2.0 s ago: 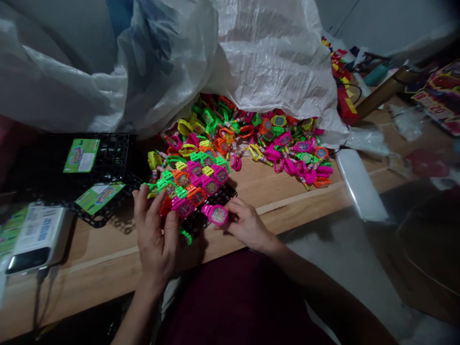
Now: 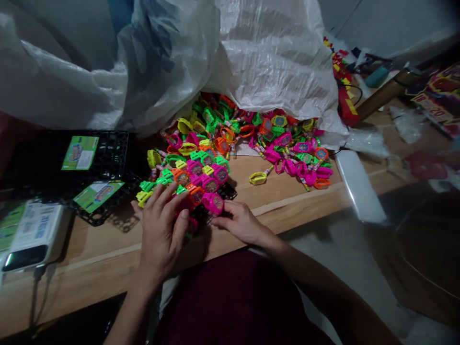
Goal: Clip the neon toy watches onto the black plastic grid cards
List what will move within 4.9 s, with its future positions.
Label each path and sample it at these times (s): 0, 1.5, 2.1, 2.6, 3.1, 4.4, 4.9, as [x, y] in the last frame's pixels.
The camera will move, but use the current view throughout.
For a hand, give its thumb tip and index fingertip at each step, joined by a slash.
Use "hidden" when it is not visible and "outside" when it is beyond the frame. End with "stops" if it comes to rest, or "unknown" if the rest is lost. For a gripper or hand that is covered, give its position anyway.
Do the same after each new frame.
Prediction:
black plastic grid card: [195, 203] [199, 193] [196, 195] [199, 194] [203, 191] [199, 195] [197, 195]
yellow toy watch: [258, 178] [210, 202] [212, 206] hidden hidden hidden hidden
green toy watch: hidden hidden hidden hidden hidden [272, 149] [221, 200]
left hand: [186, 212]/[190, 195] [195, 210]/[197, 180] [194, 213]/[196, 182] [212, 203]/[218, 173] [211, 202]/[218, 172] [208, 205]/[211, 177] [206, 204]/[211, 179]
right hand: [212, 221]/[212, 217] [220, 211]/[209, 208] [220, 216]/[208, 207] [228, 202]/[223, 201] [279, 147]/[283, 146] [275, 153]/[267, 149] [217, 214]/[218, 213]

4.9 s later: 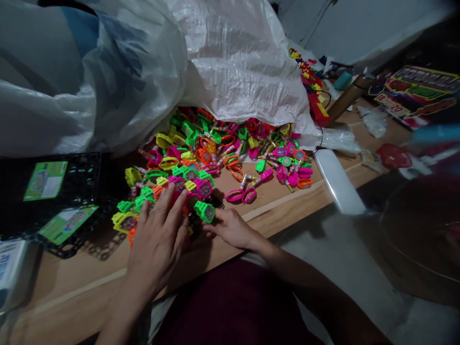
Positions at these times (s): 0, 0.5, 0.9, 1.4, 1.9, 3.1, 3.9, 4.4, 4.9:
black plastic grid card: [176, 213] [176, 212] [173, 218] [173, 214] [169, 216] [173, 218] [170, 225] [170, 224] [163, 226]
green toy watch: [206, 213] [199, 222] [192, 233] [191, 234] hidden hidden hidden hidden hidden
pink toy watch: [234, 196] [234, 196] [234, 196] [209, 211] hidden hidden hidden hidden hidden
pink toy watch: [249, 196] [249, 196] [249, 196] [249, 196] [249, 196] [205, 219] [201, 234] [204, 232] hidden
pink toy watch: [267, 175] [267, 175] [267, 175] [267, 175] [267, 175] [267, 175] [236, 204] [217, 213] hidden
left hand: [186, 221]/[190, 194] [196, 218]/[194, 189] [190, 220]/[189, 193] [186, 219]/[188, 190] [197, 216]/[199, 188] [201, 212]/[199, 185] [194, 219]/[197, 190] [192, 220]/[198, 191] [208, 214]/[204, 189]
right hand: [202, 229]/[203, 227] [209, 233]/[201, 239] [246, 185]/[238, 186] [215, 221]/[208, 222] [204, 227]/[193, 230] [218, 229]/[205, 225] [243, 213]/[243, 200] [212, 226]/[206, 226] [224, 210]/[216, 212]

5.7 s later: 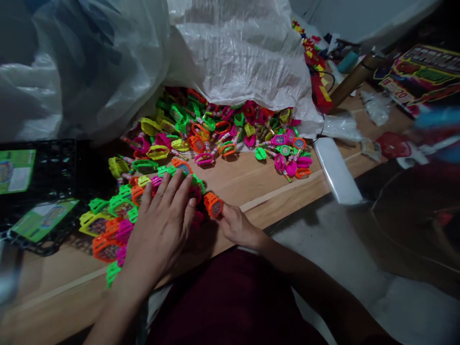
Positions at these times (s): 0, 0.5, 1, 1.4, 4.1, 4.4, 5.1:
black plastic grid card: [151, 218] [150, 221] [148, 219] [149, 218] [228, 224] stops
orange toy watch: [213, 205] [209, 215] [206, 219] [207, 217] hidden hidden hidden
orange toy watch: [226, 149] [226, 149] [224, 165] [216, 194] [258, 202] hidden hidden
clear plastic bag: hidden hidden hidden hidden [360, 107] [264, 134] [227, 168]
left hand: [194, 204]/[192, 178] [210, 201]/[204, 177] [202, 208]/[201, 178] [201, 205]/[200, 178] unknown
right hand: [216, 218]/[209, 216] [222, 187]/[212, 189] [228, 178]/[224, 177] [209, 210]/[208, 203] [332, 114]/[323, 112] [227, 169]/[222, 167] [224, 148]/[221, 146]

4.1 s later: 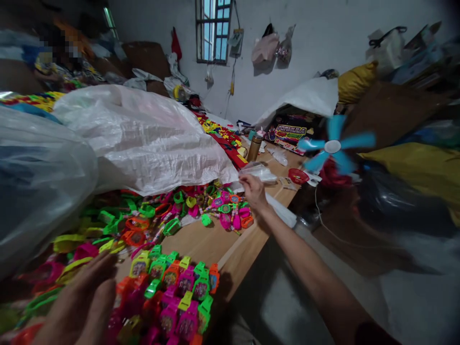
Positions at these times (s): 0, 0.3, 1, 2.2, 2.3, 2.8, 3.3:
clear plastic bag: [255, 173] [190, 219] [161, 264] [78, 303] [125, 277] [90, 310] [87, 329]
right hand: [243, 181]/[238, 181] [159, 266]/[157, 265] [156, 245]/[155, 242] [160, 234]/[168, 238] [165, 226]/[179, 231] [98, 292]/[118, 285] [93, 294]/[120, 285]

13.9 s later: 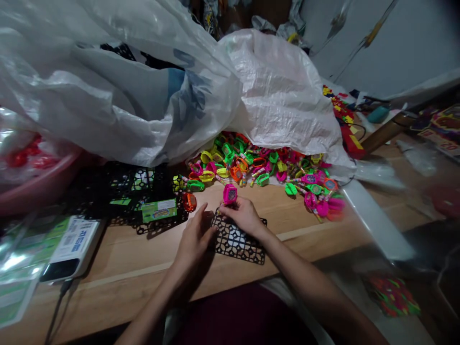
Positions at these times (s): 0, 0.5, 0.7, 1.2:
black plastic grid card: [237, 238] [239, 242] [247, 245] [250, 250]
pink toy watch: [230, 196] [219, 209] [222, 219] [227, 222]
orange toy watch: [236, 174] [236, 174] [236, 174] [249, 194]
left hand: [216, 228]/[209, 208] [218, 229]/[211, 205] [223, 240]/[216, 215] [229, 229]/[229, 223]
right hand: [221, 209]/[221, 205] [226, 208]/[220, 206] [244, 181]/[245, 177] [238, 211]/[238, 208]

